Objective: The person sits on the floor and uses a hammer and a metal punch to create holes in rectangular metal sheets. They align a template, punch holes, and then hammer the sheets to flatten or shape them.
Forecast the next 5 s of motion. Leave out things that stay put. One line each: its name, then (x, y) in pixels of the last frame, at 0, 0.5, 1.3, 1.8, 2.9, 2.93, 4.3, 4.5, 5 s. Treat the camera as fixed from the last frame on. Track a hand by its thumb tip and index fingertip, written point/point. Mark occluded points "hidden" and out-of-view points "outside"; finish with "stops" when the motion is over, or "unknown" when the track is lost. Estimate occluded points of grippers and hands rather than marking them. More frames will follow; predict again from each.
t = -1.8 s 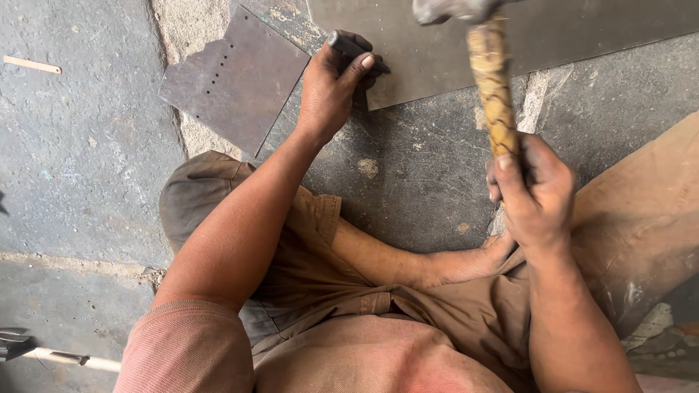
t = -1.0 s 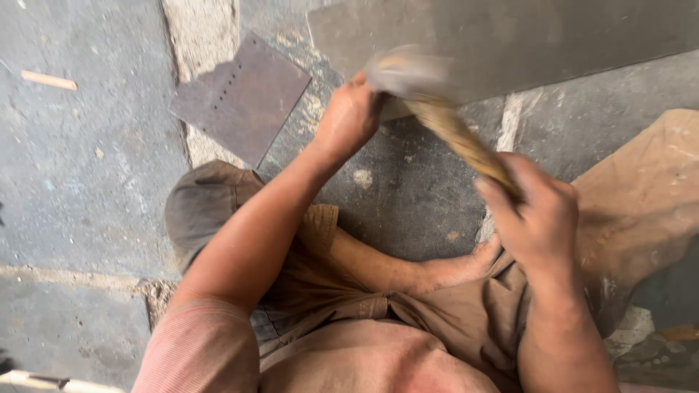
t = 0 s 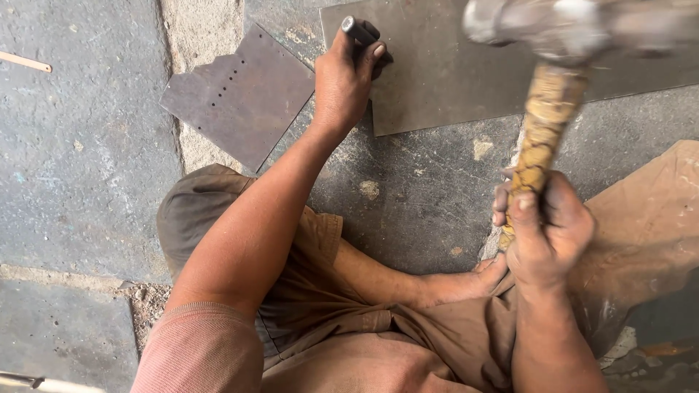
ball-peen hammer with yellow patterned handle: (543, 129) (511, 140) (538, 163) (520, 161) (444, 261) (446, 262) (478, 241) (480, 247) (541, 159)
dark metal punch: (366, 40) (392, 48) (372, 47) (396, 59) (345, 155) (346, 146) (176, 68) (339, 85) (363, 108)
long metal sheet with notched ends: (508, 63) (508, 63) (508, 63) (508, 63) (508, 63) (508, 63) (266, 56) (251, 55) (251, 55)
left hand: (380, 44)/(368, 33) (395, 58)/(387, 42) (385, 55)/(374, 47) (399, 68)/(392, 46) (350, 156)/(344, 160) (349, 148)/(343, 151) (204, 56)/(197, 50) (343, 93)/(349, 79) (359, 114)/(372, 72)
right hand: (524, 193)/(511, 182) (500, 187)/(505, 174) (522, 229)/(508, 208) (508, 213)/(512, 189) (441, 278)/(443, 237) (443, 278)/(446, 237) (471, 253)/(472, 222) (464, 261)/(480, 221) (522, 175)/(543, 157)

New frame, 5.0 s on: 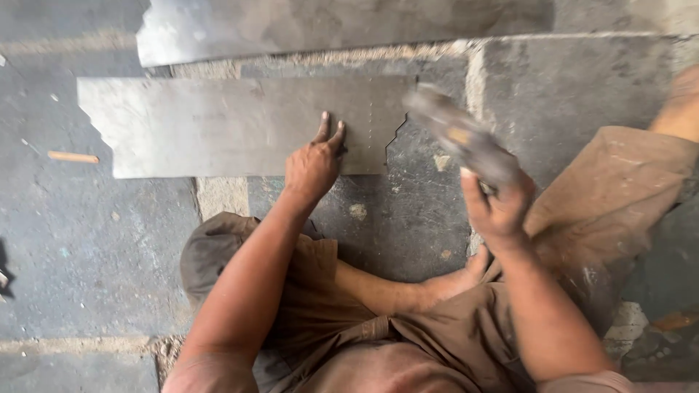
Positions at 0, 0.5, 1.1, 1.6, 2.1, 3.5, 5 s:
ball-peen hammer with yellow patterned handle: (475, 153) (420, 142) (428, 142) (426, 155) (424, 169) (432, 195) (446, 167)
dark metal punch: (342, 151) (346, 152) (345, 151) (343, 151) (343, 151) (340, 152) (348, 105)
left hand: (340, 156)/(344, 123) (341, 154)/(350, 123) (344, 147)/(351, 120) (344, 153)/(348, 120) (342, 150)/(348, 120) (342, 149)/(347, 120) (360, 108)/(353, 104)
right hand: (466, 168)/(476, 151) (426, 166)/(428, 128) (432, 166)/(437, 130) (432, 178)/(431, 139) (432, 188)/(430, 151) (434, 209)/(428, 178) (439, 181)/(458, 154)

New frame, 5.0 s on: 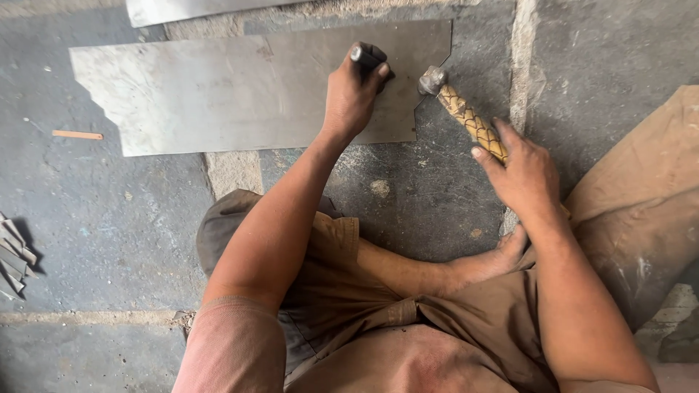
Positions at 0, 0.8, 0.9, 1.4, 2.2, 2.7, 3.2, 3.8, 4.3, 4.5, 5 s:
ball-peen hammer with yellow patterned handle: (483, 133) (513, 107) (539, 121) (504, 117) (609, 158) (635, 224) (513, 143) (575, 165) (631, 229) (612, 186) (499, 160)
dark metal punch: (370, 62) (369, 63) (372, 62) (397, 71) (382, 71) (382, 71) (398, 88) (379, 99) (383, 100) (392, 105) (351, 78)
left hand: (385, 65)/(376, 60) (385, 66)/(376, 61) (388, 70)/(379, 63) (398, 78)/(398, 58) (392, 80)/(386, 71) (393, 81)/(386, 72) (399, 89)/(398, 70) (381, 105)/(376, 92) (385, 113)/(390, 94) (384, 111)/(389, 94) (353, 77)/(346, 74)
right hand: (474, 150)/(497, 117) (517, 147)/(507, 134) (540, 159)/(527, 135) (505, 150)/(512, 135) (581, 192)/(568, 152) (659, 261)/(636, 189) (467, 151)/(485, 123) (503, 178)/(505, 152) (522, 213)/(514, 180) (478, 159)/(495, 137) (451, 153)/(467, 144)

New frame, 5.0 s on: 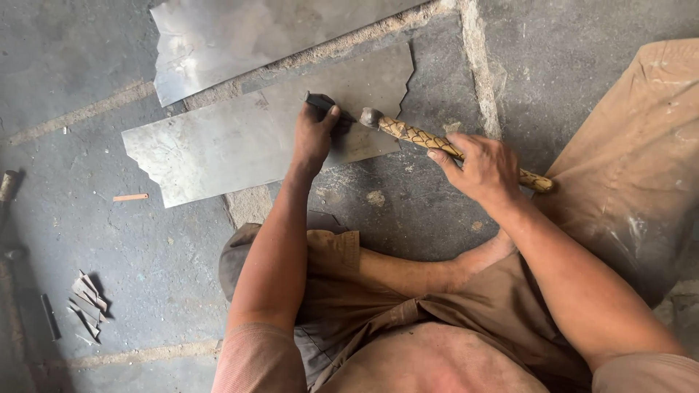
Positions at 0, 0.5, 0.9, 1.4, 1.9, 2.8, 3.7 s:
ball-peen hammer with yellow patterned handle: (442, 146) (479, 143) (535, 176) (493, 212) stops
dark metal punch: (328, 108) (361, 141) (389, 184) (424, 237) stops
long metal sheet with notched ends: (268, 131) (268, 131) (268, 131) (255, 133) (269, 123) (328, 199) (342, 242)
left hand: (335, 108)/(330, 106) (377, 145)/(376, 135) (250, 118)/(251, 111) (175, 155)/(137, 188) (169, 143)/(159, 168) (159, 201)/(142, 198) (133, 306)/(87, 292)
right hand: (435, 155)/(452, 145) (489, 126)/(504, 121) (527, 110)/(546, 84) (405, 74)/(435, 56) (410, 47)/(430, 20) (580, 178)/(550, 164) (594, 136)/(552, 147)

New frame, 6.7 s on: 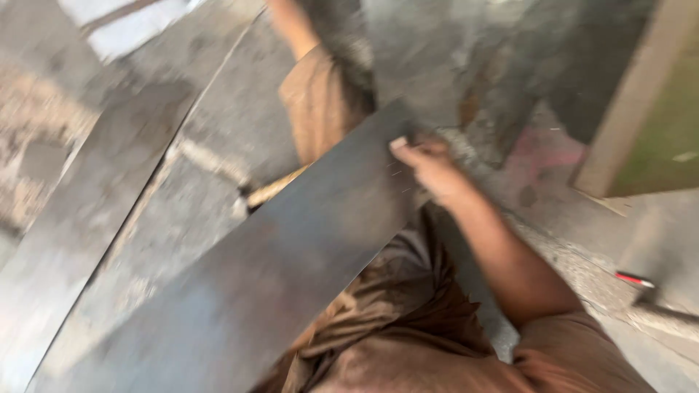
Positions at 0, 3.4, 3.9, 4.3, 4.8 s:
ball-peen hammer with yellow patterned handle: (282, 183) (282, 183) (282, 183) (292, 170) (279, 172)
long metal sheet with notched ends: (76, 224) (76, 224) (76, 224) (76, 224) (76, 239)
left hand: (37, 392)/(51, 367) (136, 263)/(139, 252) (131, 311)/(148, 300) (103, 275)/(111, 274) (127, 278)/(74, 285)
right hand: (396, 145)/(404, 139) (609, 85)/(581, 84) (393, 142)/(402, 137) (299, 172)/(306, 142) (162, 91)/(178, 60)

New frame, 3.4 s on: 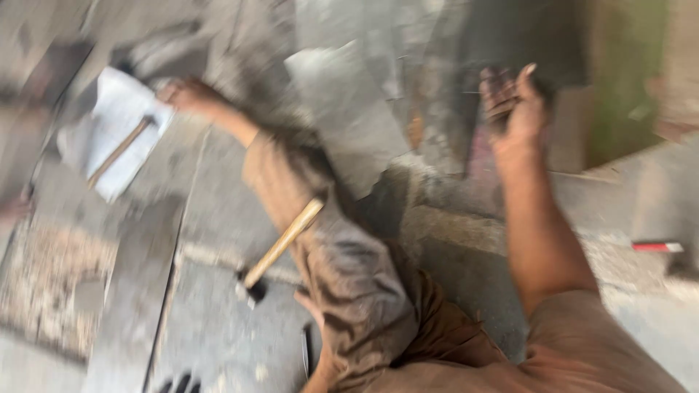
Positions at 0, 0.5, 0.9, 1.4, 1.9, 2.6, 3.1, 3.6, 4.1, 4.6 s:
ball-peen hammer with yellow patterned handle: (281, 246) (281, 246) (269, 247) (255, 256) (255, 256) (279, 230) (116, 305) (204, 299) (198, 322) (204, 325)
long metal sheet with notched ends: (131, 311) (131, 311) (131, 311) (132, 352) (135, 352) outside outside outside outside outside
left hand: (160, 376)/(163, 363) outside outside/(149, 388) (168, 384)/outside outside (196, 366)/(149, 365) (238, 375)/(185, 380) (222, 367)/(178, 383) (225, 374)/(172, 389) (225, 374)/(173, 388)
right hand: (532, 67)/(512, 71) (341, 199)/(349, 189) (275, 248)/(274, 218) (153, 213)/(158, 183) (163, 227)/(160, 205) (292, 234)/(288, 199) (185, 296)/(187, 275) (247, 290)/(250, 268) (238, 306)/(226, 287) (244, 307)/(232, 289)

